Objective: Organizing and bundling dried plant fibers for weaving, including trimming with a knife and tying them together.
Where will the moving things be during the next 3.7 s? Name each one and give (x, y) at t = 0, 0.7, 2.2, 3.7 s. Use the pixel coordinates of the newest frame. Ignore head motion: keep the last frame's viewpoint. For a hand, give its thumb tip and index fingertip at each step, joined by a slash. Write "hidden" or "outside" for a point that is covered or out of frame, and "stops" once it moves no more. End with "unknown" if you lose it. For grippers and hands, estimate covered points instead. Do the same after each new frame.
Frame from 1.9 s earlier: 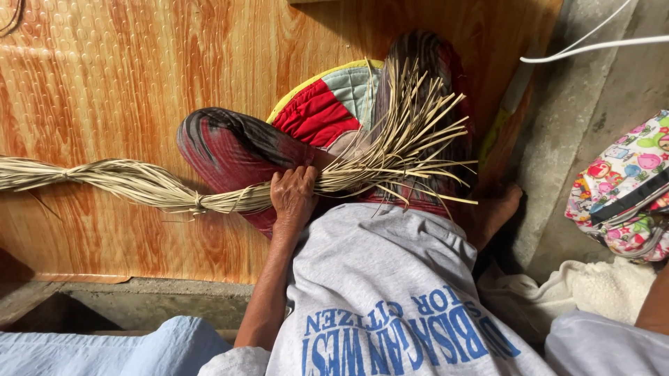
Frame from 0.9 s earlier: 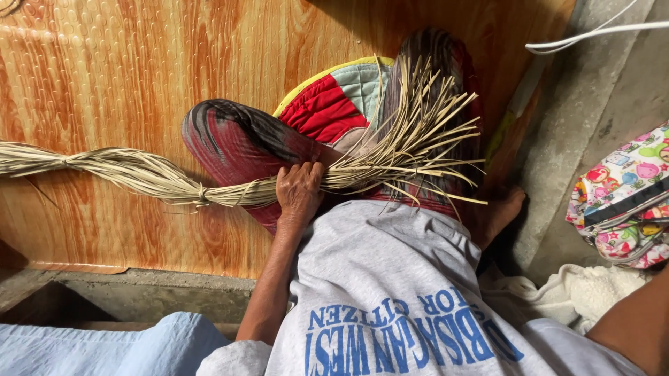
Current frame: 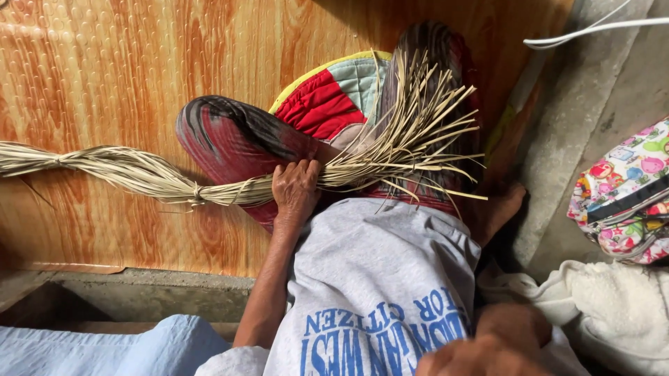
left hand: (314, 176)/(314, 170) (316, 190)/(315, 179) (311, 177)/(309, 178) (309, 176)/(306, 165)
right hand: (541, 364)/outside (504, 190)/(491, 194) (416, 175)/(406, 175) (541, 167)/(538, 166)

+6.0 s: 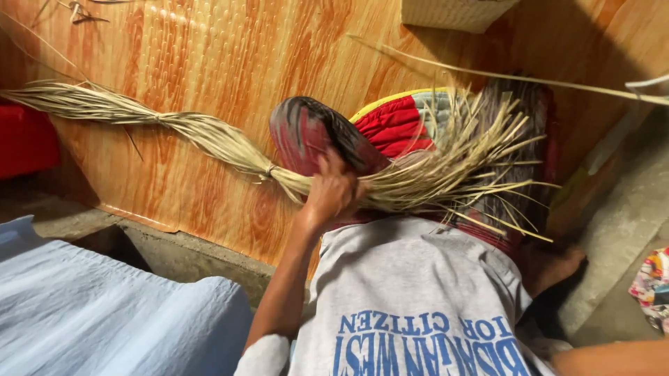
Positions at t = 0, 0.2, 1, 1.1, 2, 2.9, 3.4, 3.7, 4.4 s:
tied bundle of dried plant fibers: (291, 182) (294, 197) stops
long dried fiber strip: hidden hidden (325, 159) (315, 159) (369, 204) (382, 187) (361, 191) (350, 90) (392, 156)
left hand: (360, 173)/(343, 158) (365, 177)/(363, 160) (364, 202)/(390, 202) (354, 203)/(376, 190) (206, 145)/(215, 140) (204, 143)/(213, 143) (180, 136)/(180, 133) (333, 147)/(328, 129) (412, 181)/(414, 188)

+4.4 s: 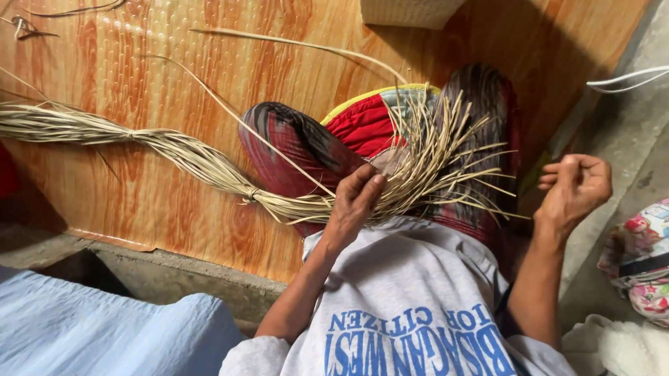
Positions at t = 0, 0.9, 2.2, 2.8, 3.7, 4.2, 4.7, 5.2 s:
knife with a yellow-green handle: (550, 153) (591, 208) (321, 203) (361, 172) (336, 175) (392, 179) (532, 184) (528, 197)
long dried fiber strip: (361, 157) (345, 127) (270, 131) (237, 197) (283, 126) (288, 176) (69, 214) (177, 220)
left hand: (383, 180)/(386, 187) (326, 171)/(331, 179) (281, 215)/(283, 224) (108, 236)/(113, 242) (316, 180)/(318, 188) (208, 178)/(213, 185) (118, 191)/(128, 202) (213, 149)/(213, 145)
right hand: (566, 161)/(566, 161) (575, 218)/(587, 211) (311, 194)/(315, 197) (369, 159)/(363, 163) (328, 169)/(341, 178) (392, 161)/(394, 176) (558, 164)/(540, 178) (535, 172)/(530, 167)

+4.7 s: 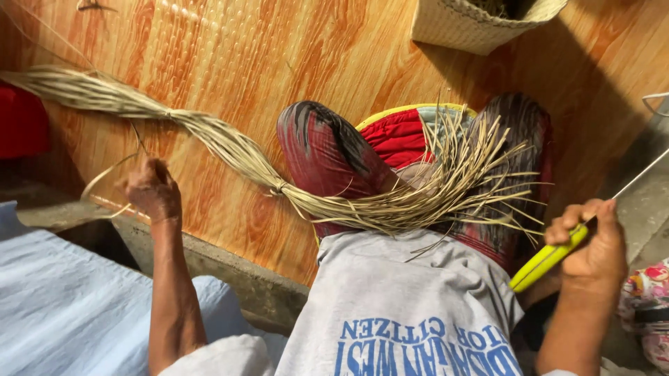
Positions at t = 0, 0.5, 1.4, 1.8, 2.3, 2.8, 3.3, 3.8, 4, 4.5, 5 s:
knife with a yellow-green handle: (587, 221) (557, 233) hidden hidden hidden hidden hidden hidden hidden hidden hidden
long dried fiber strip: (110, 172) (220, 194) (393, 126) (402, 126) (352, 153) (377, 160) (289, 99) (289, 51) (291, 45) stops
left hand: (158, 157)/(166, 170) (263, 133)/(265, 129) (366, 196)/(371, 187) (367, 197)/(371, 189) (378, 195)/(386, 186) (337, 153)/(334, 152) (67, 36)/(70, 61) (313, 109)/(294, 87) (340, 130)/(303, 101) (362, 208)/(364, 188) (365, 193)/(366, 166)
right hand: (611, 206)/(587, 217) (566, 209)/(561, 204) (375, 184)/(372, 176) (386, 177)/(381, 175) (390, 207)/(390, 196) (464, 171)/(465, 165) (495, 124)/(492, 117) (415, 106)/(413, 103) (414, 116)/(412, 113) (420, 123)/(416, 119) outside/(656, 176)

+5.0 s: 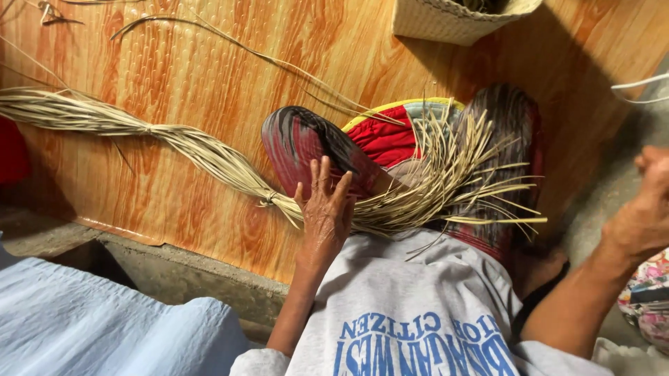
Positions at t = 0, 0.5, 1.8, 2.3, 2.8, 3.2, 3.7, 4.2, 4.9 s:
long dried fiber strip: (261, 55) (261, 55) (261, 55) (261, 53) (272, 84) (329, 189) (356, 192) (321, 183) (317, 173)
left hand: (350, 200)/(349, 173) (390, 213)/(386, 196) (352, 196)/(345, 182) (389, 125)/(401, 114) (351, 144)/(352, 138) (345, 265)/(349, 253) (340, 213)/(348, 203) (319, 233)/(322, 222) (308, 225)/(308, 222)
right hand: (653, 162)/(632, 162) (547, 203)/(548, 198) (548, 194)/(543, 192) (536, 198)/(532, 196) (529, 194)/(525, 191) (517, 189)/(513, 187) stops

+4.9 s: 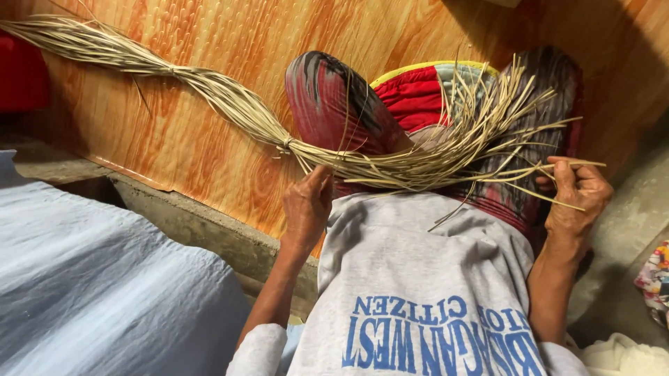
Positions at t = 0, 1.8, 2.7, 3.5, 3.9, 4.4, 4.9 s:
long dried fiber strip: (346, 120) (363, 120) (362, 119) (359, 117) (362, 117) (358, 116) hidden
thin dried fiber strand: hidden (575, 148) (603, 148) (579, 178) (632, 161) (553, 194) (640, 235)
left hand: (329, 174)/(330, 170) (419, 175)/(412, 154) (419, 174)/(412, 154) (416, 173)/(409, 153) (414, 172)/(407, 152) (414, 171)/(407, 151) (416, 184)/(413, 157)
right hand: (559, 164)/(554, 161) outside (520, 171)/(525, 165) outside (588, 179)/(589, 166) (594, 190)/(599, 191) (663, 230)/(648, 241)

